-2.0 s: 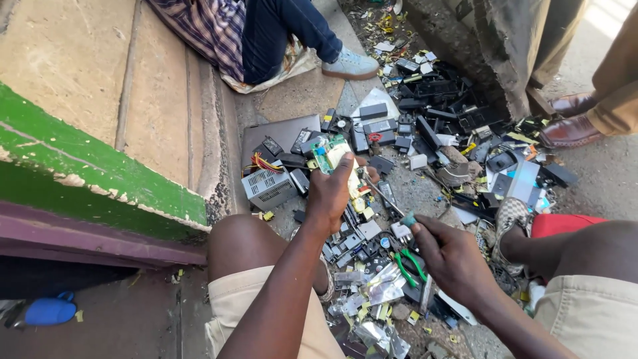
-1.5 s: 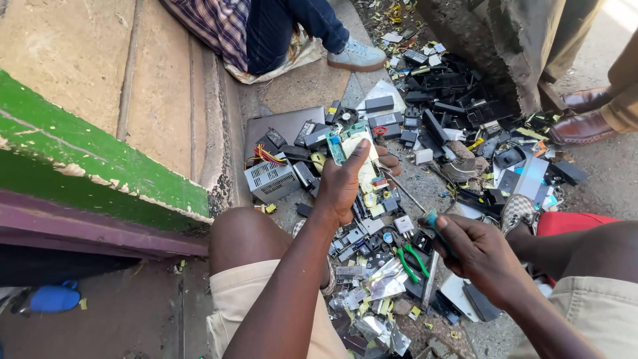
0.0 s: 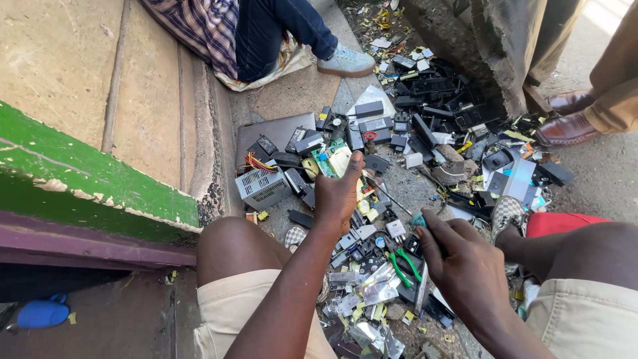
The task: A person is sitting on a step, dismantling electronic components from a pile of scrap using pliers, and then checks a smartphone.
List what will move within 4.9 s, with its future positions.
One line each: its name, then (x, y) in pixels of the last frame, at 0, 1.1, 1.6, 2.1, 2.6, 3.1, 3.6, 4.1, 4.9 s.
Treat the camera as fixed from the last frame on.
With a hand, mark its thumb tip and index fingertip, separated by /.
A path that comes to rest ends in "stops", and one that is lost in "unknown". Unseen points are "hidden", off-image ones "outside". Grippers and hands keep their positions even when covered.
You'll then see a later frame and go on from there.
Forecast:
green circuit board with cream and yellow components: (342, 168) (354, 162) (339, 168) (365, 176) (388, 178) (392, 181) (415, 211) (375, 252) (396, 270)
teal-handled screwdriver: (418, 219) (424, 221) (412, 223) (379, 273) (379, 273) (379, 273) (379, 273) hidden hidden
left hand: (359, 155)/(345, 187) (355, 141)/(377, 157) (323, 137)/(356, 147) (362, 146)/(394, 166) (390, 149)/(415, 171) (396, 151)/(420, 175) (407, 164)/(456, 192) (333, 234)/(365, 220) (358, 247)/(390, 235)
right hand: (419, 236)/(422, 211) (432, 226)/(421, 239) (426, 225)/(404, 238) (413, 247)/(412, 231) outside outside outside (390, 271)/(379, 238) (403, 280)/(396, 254)

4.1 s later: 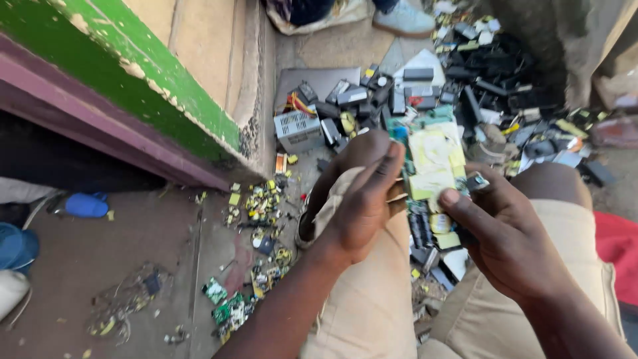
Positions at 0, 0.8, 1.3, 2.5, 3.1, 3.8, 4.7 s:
green circuit board with cream and yellow components: (433, 177) (442, 204) (454, 197) (550, 260) (410, 291) (396, 299) (486, 189)
light blue smartphone: hidden hidden hidden hidden hidden outside (383, 160)
left hand: (401, 148)/(426, 149) (414, 173)/(443, 172) (425, 173)/(439, 159) (393, 338)/(382, 335) outside outside (337, 156)/(418, 151)
right hand: (444, 195)/(437, 168) (447, 214)/(441, 193) (459, 206)/(454, 187) (570, 273)/(535, 245) (426, 309)/(412, 272) (406, 317)/(395, 282) (497, 201)/(480, 160)

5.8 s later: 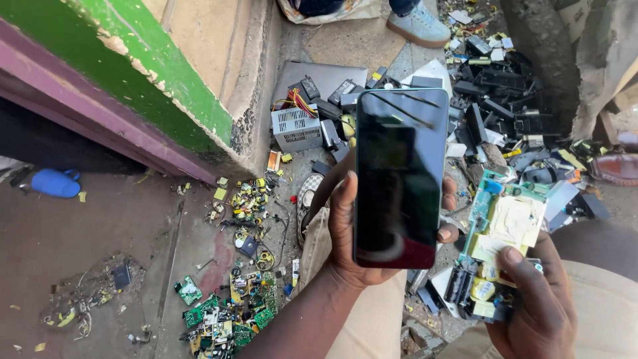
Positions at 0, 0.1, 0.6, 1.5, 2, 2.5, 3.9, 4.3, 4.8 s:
green circuit board with cream and yellow components: (498, 244) (500, 246) (508, 250) (505, 251) (534, 253) (536, 250) (543, 254) (545, 253) (549, 256)
light blue smartphone: (401, 178) (407, 181) (421, 182) (418, 179) (442, 177) (437, 190) (460, 175) stops
left hand: (353, 175)/(432, 160) (358, 174)/(442, 160) (370, 173)/(458, 163) (369, 170)/(454, 165) (399, 172)/(436, 154) (379, 168)/(439, 155) (451, 250)/(465, 175) (450, 258)/(470, 174) (450, 251)/(461, 171)
right hand: (511, 249)/(510, 207) (512, 252)/(509, 208) (521, 256)/(520, 213) (519, 257)/(510, 217) (549, 262)/(540, 222) (549, 259)/(541, 224) (555, 261)/(547, 229) (558, 261)/(548, 231) (561, 259)/(552, 231)

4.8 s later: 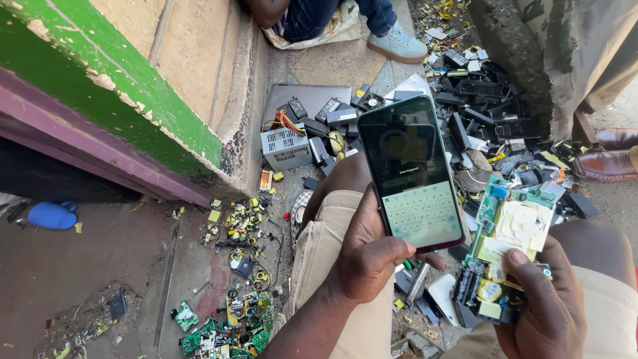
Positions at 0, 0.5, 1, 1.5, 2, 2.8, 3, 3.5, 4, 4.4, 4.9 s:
green circuit board with cream and yellow components: (508, 248) (503, 243) (501, 146) (454, 48) (427, 37) (421, 40) (421, 42) (424, 45) (438, 75) (465, 99) (488, 100)
light blue smartphone: (411, 176) (419, 162) (408, 73) (365, 7) outside outside (337, 4) (340, 5) (352, 13) (367, 9) (389, 1)
left hand: (410, 248)/(417, 174) (421, 220)/(421, 160) (410, 118)/(413, 84) (370, 43)/(368, 22) (337, 12)/outside (341, 15)/(319, 4) (341, 18)/(319, 10) (343, 22)/(336, 5) (355, 28)/(334, 18) (369, 29)/(365, 13) (388, 22)/(385, 12)
right hand: (516, 249)/(511, 224) (512, 244)/(506, 221) (502, 134)/(507, 125) (456, 39)/(458, 36) (431, 24)/(431, 24) (426, 27)/(427, 28) (425, 28)/(427, 29) (429, 32)/(431, 31) (442, 66)/(442, 60) (470, 91)/(466, 84) (495, 93)/(489, 88)

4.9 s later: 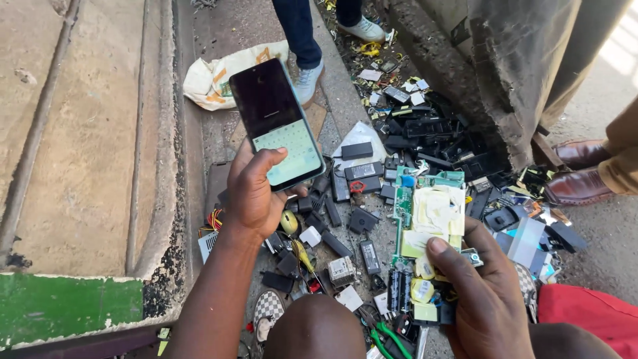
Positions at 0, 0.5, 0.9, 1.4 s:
green circuit board with cream and yellow components: (428, 242) (412, 239) (412, 242) (430, 267)
light blue smartphone: (277, 126) (256, 105) (239, 97) (194, 177)
left hand: (281, 153)/(278, 134) (264, 141)/(261, 115) (249, 144)/(246, 114) (217, 239)/(201, 187)
right hand: (434, 241)/(426, 216) (419, 239)/(415, 211) (419, 242)/(411, 208) (437, 274)/(424, 241)

